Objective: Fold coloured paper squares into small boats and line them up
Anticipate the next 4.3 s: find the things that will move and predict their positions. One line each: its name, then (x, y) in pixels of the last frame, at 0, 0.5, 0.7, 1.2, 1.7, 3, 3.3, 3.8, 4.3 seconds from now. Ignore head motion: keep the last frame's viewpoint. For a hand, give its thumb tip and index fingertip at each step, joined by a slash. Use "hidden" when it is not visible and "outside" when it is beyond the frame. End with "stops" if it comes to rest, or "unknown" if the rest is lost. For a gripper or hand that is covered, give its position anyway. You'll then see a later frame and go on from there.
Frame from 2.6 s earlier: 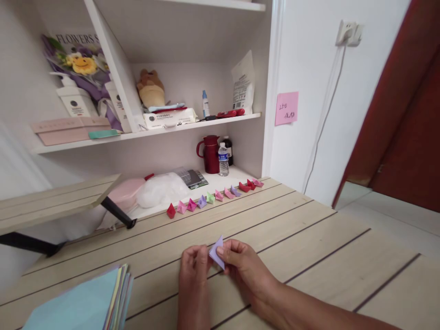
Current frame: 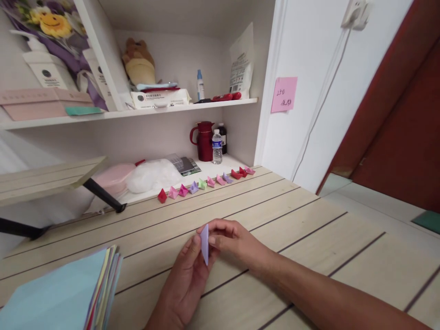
lavender origami paper: (205, 244) (209, 243) (209, 243) (210, 241) (210, 243) outside outside outside outside
left hand: (201, 236)/(205, 232) (205, 235)/(210, 234) (206, 236)/(209, 242) (206, 235)/(209, 241) (199, 236)/(209, 237) outside outside outside outside
right hand: (206, 240)/(198, 236) (208, 241)/(200, 237) (211, 243)/(202, 237) (212, 241)/(205, 237) (218, 240)/(209, 247) outside outside outside outside

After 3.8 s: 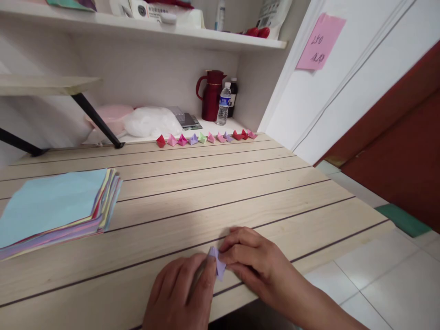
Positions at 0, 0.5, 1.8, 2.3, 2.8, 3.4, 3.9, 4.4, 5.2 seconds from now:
lavender origami paper: (217, 262) (212, 265) (210, 268) (208, 268) (206, 283) (197, 289) (203, 286) stops
left hand: (201, 281)/(212, 259) (213, 279)/(207, 252) (206, 283)/(211, 261) (210, 289)/(208, 261) (194, 290)/(203, 271) (184, 301)/(184, 282) (179, 324)/(210, 311) (189, 329)/(211, 301) outside/(210, 302)
right hand: (230, 263)/(218, 269) (224, 271)/(221, 271) (222, 279)/(212, 271) (224, 273)/(212, 273) (217, 288)/(205, 274) (211, 292)/(197, 294) (216, 291)/(197, 294) (216, 296)/(196, 297) (214, 296)/(199, 297)

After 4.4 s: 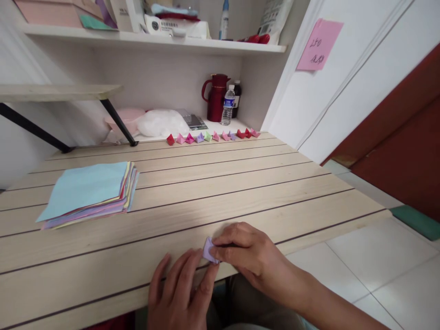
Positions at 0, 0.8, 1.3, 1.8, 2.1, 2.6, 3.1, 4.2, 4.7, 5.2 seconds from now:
lavender origami paper: (210, 251) (210, 250) (210, 250) (214, 249) (212, 249) (212, 249) (236, 223) (205, 166) stops
left hand: (200, 284)/(218, 265) (196, 287)/(217, 266) (194, 293)/(215, 271) (200, 283)/(215, 257) (208, 282)/(215, 257) (192, 287)/(214, 258) (169, 242)/(170, 222) (205, 161)/(204, 174) (208, 166)/(206, 180) (204, 165)/(204, 178)
right hand: (222, 256)/(206, 256) (221, 257)/(208, 256) (226, 261)/(205, 255) (236, 259)/(213, 245) (227, 305)/(214, 254) (226, 283)/(214, 260) (240, 226)/(248, 236) (205, 172)/(210, 169) (209, 162)/(214, 174) (207, 161)/(213, 176)

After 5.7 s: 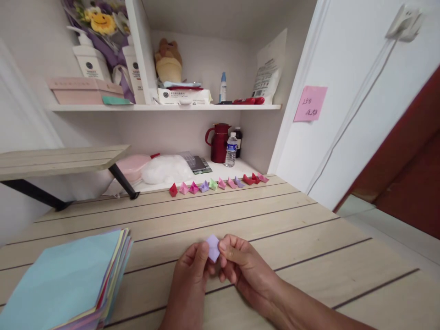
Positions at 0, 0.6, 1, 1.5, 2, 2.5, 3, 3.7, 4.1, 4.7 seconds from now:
lavender origami paper: (213, 247) (214, 243) (210, 242) (224, 251) (225, 255) (222, 252) (234, 229) (225, 241) (221, 248) (219, 248)
left hand: (209, 242)/(216, 262) (217, 251)/(218, 261) (210, 246)/(210, 252) (220, 255)/(223, 262) (222, 257)/(227, 265) (217, 255)/(218, 260) (219, 252)/(217, 253) (219, 249)/(224, 256) (216, 247)/(208, 281) (216, 248)/(212, 272)
right hand: (220, 242)/(225, 260) (221, 242)/(226, 255) (220, 244)/(220, 244) (225, 255)/(223, 251) (225, 250)/(231, 260) (224, 250)/(224, 250) (237, 231)/(237, 234) (229, 238)/(229, 242) (230, 245)/(225, 248) (229, 244)/(223, 227)

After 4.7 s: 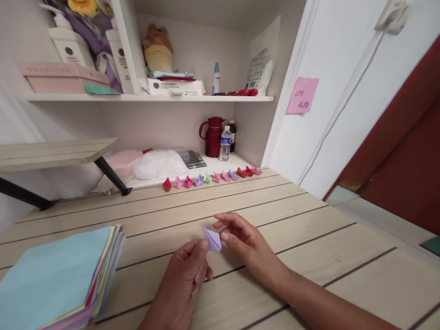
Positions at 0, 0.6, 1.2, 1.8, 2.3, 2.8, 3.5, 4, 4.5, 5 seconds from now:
lavender origami paper: (213, 239) (215, 245) (218, 238) (216, 246) (215, 249) (213, 248) (217, 249) (217, 252) stops
left hand: (209, 238)/(206, 263) (208, 237)/(211, 261) (210, 243)/(206, 229) (212, 245)/(209, 237) (211, 245)/(211, 244) (210, 246)/(213, 246) (212, 251)/(216, 254) (214, 250)/(216, 257) (214, 251)/(215, 255) (211, 249)/(213, 249)
right hand: (223, 234)/(216, 218) (216, 259)/(210, 238) (219, 245)/(216, 232) (218, 243)/(216, 239) (216, 247)/(217, 250) (218, 246)/(214, 237) (223, 248)/(217, 248) (221, 250)/(216, 251) (221, 248)/(216, 249) (221, 249)/(221, 253)

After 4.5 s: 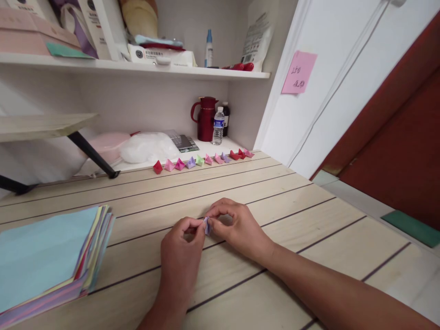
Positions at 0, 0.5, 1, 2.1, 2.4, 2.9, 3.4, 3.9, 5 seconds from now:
left hand: (204, 225)/(205, 228) (202, 223)/(203, 223) (201, 225)/(205, 226) (200, 226)/(202, 227) (200, 227)/(201, 228) (199, 227)/(201, 231) (201, 229)/(203, 232) (192, 224)/(192, 223) (197, 228)/(202, 225)
right hand: (211, 222)/(206, 223) (211, 223)/(211, 226) (211, 224)/(209, 229) (209, 225)/(205, 229) (206, 226)/(208, 228) (208, 223)/(207, 224) (209, 222)/(208, 226) (211, 212)/(214, 216) (212, 218)/(211, 222)

